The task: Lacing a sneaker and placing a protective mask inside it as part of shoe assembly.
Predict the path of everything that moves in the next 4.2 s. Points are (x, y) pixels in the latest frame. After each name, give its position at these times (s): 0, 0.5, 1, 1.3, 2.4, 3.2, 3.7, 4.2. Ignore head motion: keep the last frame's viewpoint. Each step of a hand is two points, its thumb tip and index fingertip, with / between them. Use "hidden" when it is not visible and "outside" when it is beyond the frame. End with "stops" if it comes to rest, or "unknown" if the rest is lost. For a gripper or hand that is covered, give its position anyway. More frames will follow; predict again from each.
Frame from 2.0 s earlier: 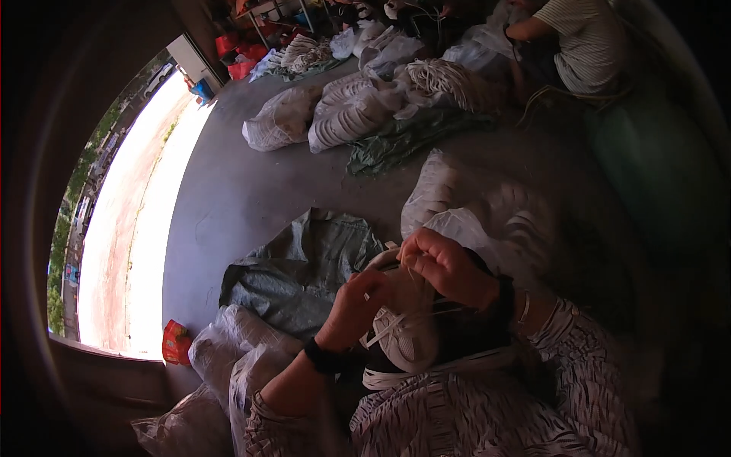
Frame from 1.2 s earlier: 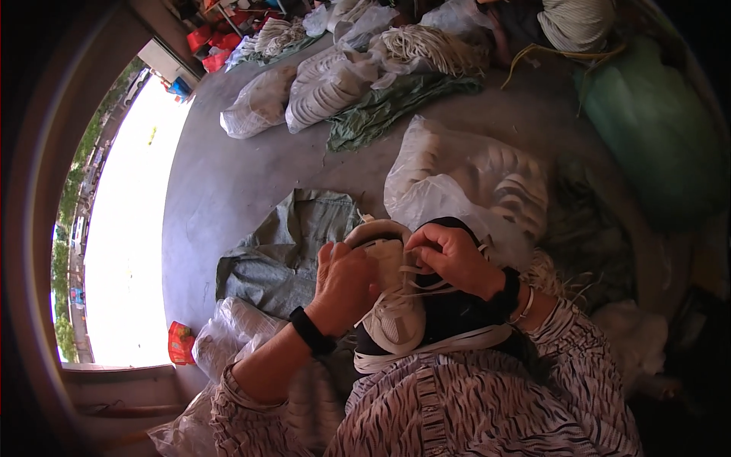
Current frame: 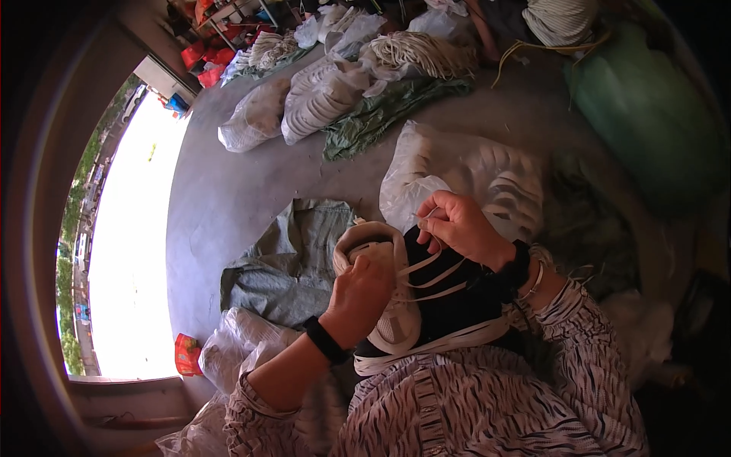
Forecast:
cream shoelace: (416, 280) (414, 280) (385, 304) (385, 303) (391, 296) (398, 294) (378, 289) (384, 292)
left hand: (380, 291)/(384, 281) (392, 290)/(393, 282) (448, 362)/(454, 356) (371, 271)/(378, 262) (378, 283)/(374, 273) (402, 306)/(402, 319) (225, 288)/(225, 274) (348, 314)/(347, 303)
right hand: (427, 221)/(422, 219) (409, 237)/(407, 234) (396, 273)/(394, 268) (399, 272)/(396, 263) (397, 270)/(397, 264) (413, 292)/(423, 285) (519, 191)/(522, 214) (480, 239)/(472, 239)

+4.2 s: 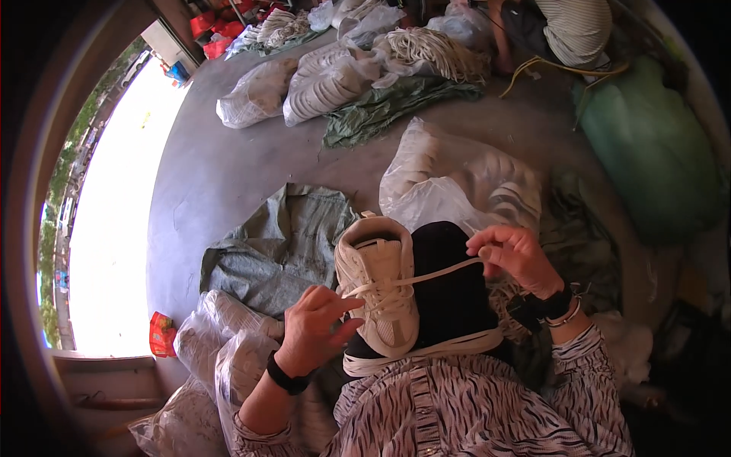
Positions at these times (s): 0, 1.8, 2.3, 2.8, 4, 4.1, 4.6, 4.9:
left hand: (345, 310)/(344, 297) (272, 264)/(277, 278) (295, 310)/(299, 312) (337, 283)/(339, 268) (351, 295)/(352, 287) (355, 293)/(354, 289) (364, 292)/(364, 298) (364, 278)/(363, 285)
right hand: (491, 247)/(481, 245) (417, 288)/(411, 286) (484, 278)/(477, 279) (468, 262)/(459, 249) (424, 272)/(417, 266) (422, 279)/(417, 271) (418, 277)/(422, 276) (413, 277)/(417, 270)

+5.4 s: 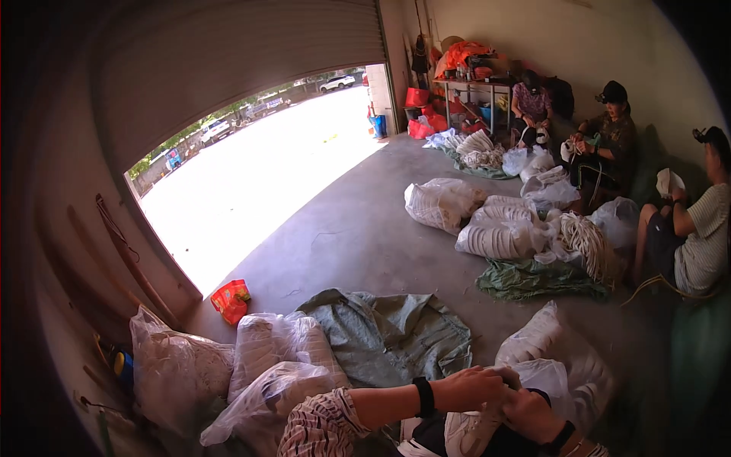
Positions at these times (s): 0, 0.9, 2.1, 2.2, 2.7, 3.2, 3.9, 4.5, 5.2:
cream sneaker: (477, 420) (494, 405) (474, 410) (481, 403) stops
cream shoelace: (477, 424) hidden (523, 398) (485, 400) (481, 408) stops
left hand: (481, 406)/(503, 392) (505, 382)/(507, 380) (516, 386)/(522, 389) (473, 351)/(485, 360) (375, 321)/(383, 321) (451, 403)/(453, 397) (421, 347)/(421, 326) (460, 396)/(462, 392) (466, 394)/(463, 394)
right hand: (506, 415)/(509, 411) (525, 367)/(520, 372) (606, 373)/(599, 379) (630, 361)/(620, 368) (549, 400)/(545, 402) (522, 414)/(519, 416) (524, 406)/(524, 396) (506, 407)/(511, 405) (507, 405)/(510, 397)

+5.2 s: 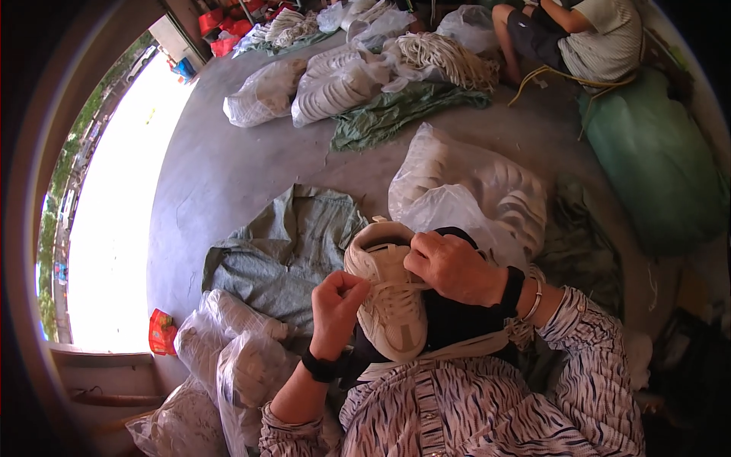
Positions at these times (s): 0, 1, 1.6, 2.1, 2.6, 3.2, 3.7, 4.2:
left hand: (366, 286)/(363, 288) (297, 265)/(306, 268) (356, 292)/(354, 286) (349, 303)/(343, 311) (362, 298)/(359, 294) (364, 298)/(366, 288) (374, 287)/(374, 284) (366, 288)/(361, 291)
right hand: (422, 274)/(418, 264) (436, 182)/(430, 192) (440, 233)/(442, 224) (416, 280)/(417, 270) (410, 282)/(417, 277) (412, 285)/(414, 277) (438, 268)/(435, 282) (473, 238)/(469, 248)

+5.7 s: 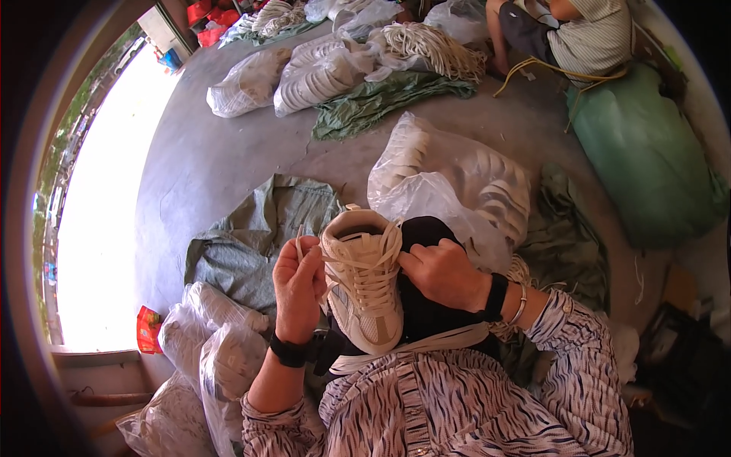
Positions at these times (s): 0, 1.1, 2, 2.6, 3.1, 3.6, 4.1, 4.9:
cream shoelace: (368, 275) (367, 277) (366, 281) (369, 284) (369, 283) (374, 276) (372, 273) (387, 209)
left hand: (316, 247)/(318, 246) (287, 241)/(289, 236) (280, 276)/(286, 284) (339, 285)/(343, 285) (347, 272)/(343, 269) (349, 272)/(344, 279) (326, 263)/(331, 269) (386, 263)/(391, 255)
right hand: (414, 272)/(411, 267) (407, 289)/(404, 282) (402, 275)/(402, 265) (390, 264)/(394, 257) (368, 267)/(360, 260) (391, 220)/(390, 215) (510, 126)/(501, 129) (412, 162)/(377, 134)

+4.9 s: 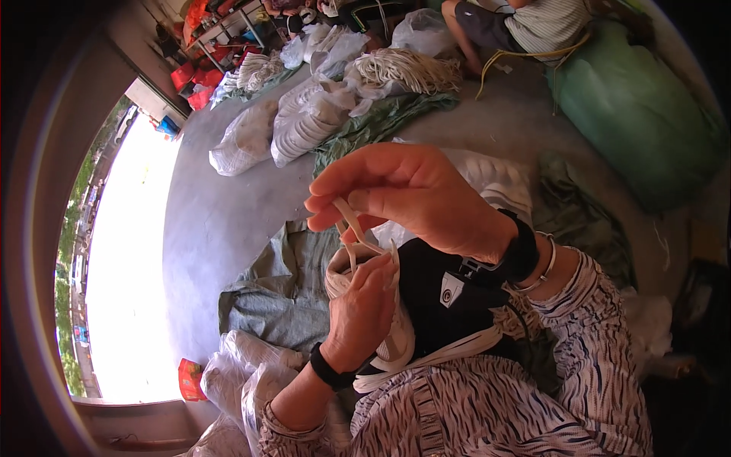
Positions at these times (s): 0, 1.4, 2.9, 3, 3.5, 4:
cream shoelace: (361, 242) (371, 298) (372, 304) stops
left hand: (382, 287)/(385, 279) (265, 296)/(274, 299) (307, 295)/(311, 286) (325, 297)/(331, 290) (341, 305)/(343, 307) (347, 304)/(348, 307)
right hand: (353, 204)/(320, 190) (411, 285)/(401, 288) (406, 279)/(407, 275) (404, 280)/(406, 275) (402, 276)/(406, 275) (396, 284)/(402, 278)

